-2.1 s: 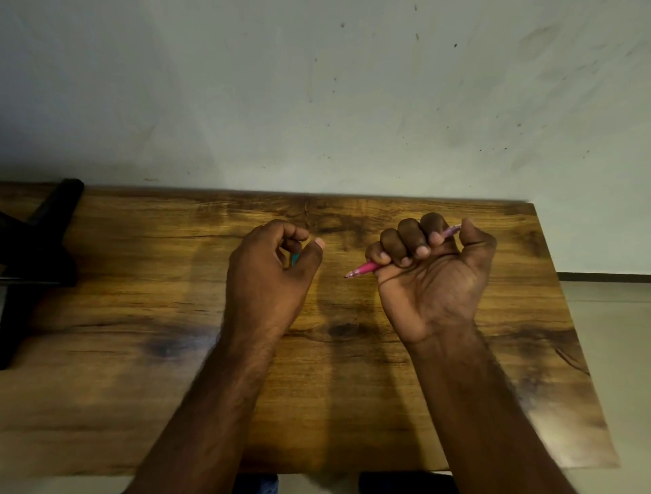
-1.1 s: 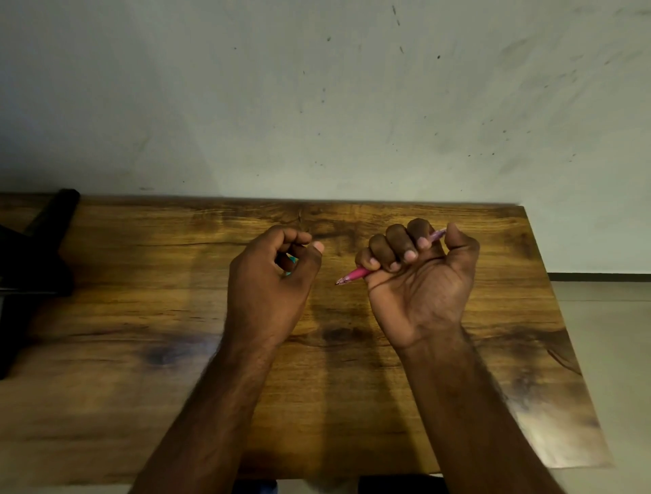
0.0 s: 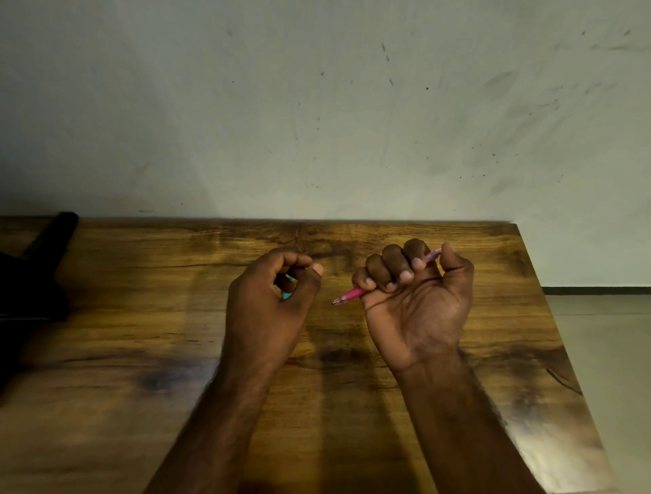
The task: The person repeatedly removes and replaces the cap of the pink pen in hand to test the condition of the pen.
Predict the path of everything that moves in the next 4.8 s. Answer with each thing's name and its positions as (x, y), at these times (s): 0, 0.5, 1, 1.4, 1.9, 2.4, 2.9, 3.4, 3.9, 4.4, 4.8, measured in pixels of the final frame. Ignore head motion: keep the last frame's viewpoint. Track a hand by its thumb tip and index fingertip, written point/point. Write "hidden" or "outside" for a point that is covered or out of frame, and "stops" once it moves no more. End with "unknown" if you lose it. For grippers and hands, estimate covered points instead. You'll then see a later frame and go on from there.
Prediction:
pink click pen: (388, 277) (388, 276) (384, 276) (390, 274) (395, 274) (395, 275) (404, 264) stops
right hand: (440, 243)/(415, 268) (443, 244)/(417, 268) (434, 243)/(412, 270) (443, 242)/(418, 268) (447, 242)/(423, 267) (450, 243)/(425, 266) (435, 243)/(425, 237) (457, 241)/(429, 266) stops

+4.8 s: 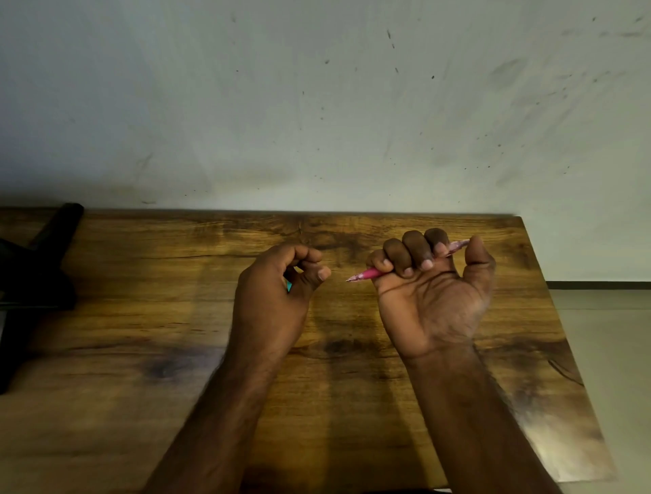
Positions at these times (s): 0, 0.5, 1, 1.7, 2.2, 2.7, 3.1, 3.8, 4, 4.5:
pink click pen: (408, 261) (404, 262) (401, 262) (400, 264) (402, 263) (398, 266) stops
left hand: (323, 266)/(320, 255) (287, 238)/(296, 218) (276, 230)/(306, 227) (280, 226)/(314, 232) (280, 226)/(314, 232) (281, 227)/(315, 232) (283, 227)/(315, 231) (290, 229)/(316, 233) (289, 232)/(315, 231) (292, 234)/(316, 232)
right hand: (466, 234)/(437, 253) (462, 234)/(433, 255) (459, 233)/(430, 256) (455, 233)/(430, 257) (464, 234)/(430, 260) (454, 233)/(428, 264) (455, 233)/(427, 264) (460, 231)/(427, 265) (452, 231)/(427, 267) (458, 232)/(426, 267)

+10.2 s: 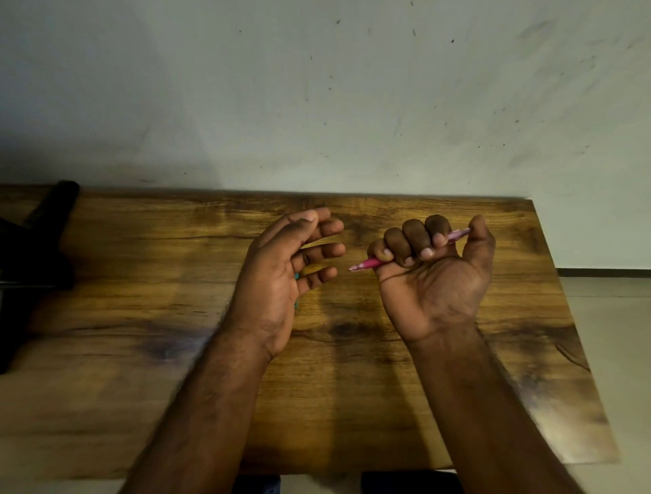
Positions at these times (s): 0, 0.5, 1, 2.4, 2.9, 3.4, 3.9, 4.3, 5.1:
right hand: (467, 214)/(437, 246) (462, 214)/(431, 245) (464, 213)/(429, 247) (461, 217)/(433, 254) (460, 215)/(432, 252) (465, 213)/(430, 250) (458, 212)/(429, 249) (459, 211)/(426, 249) (458, 211)/(424, 250)

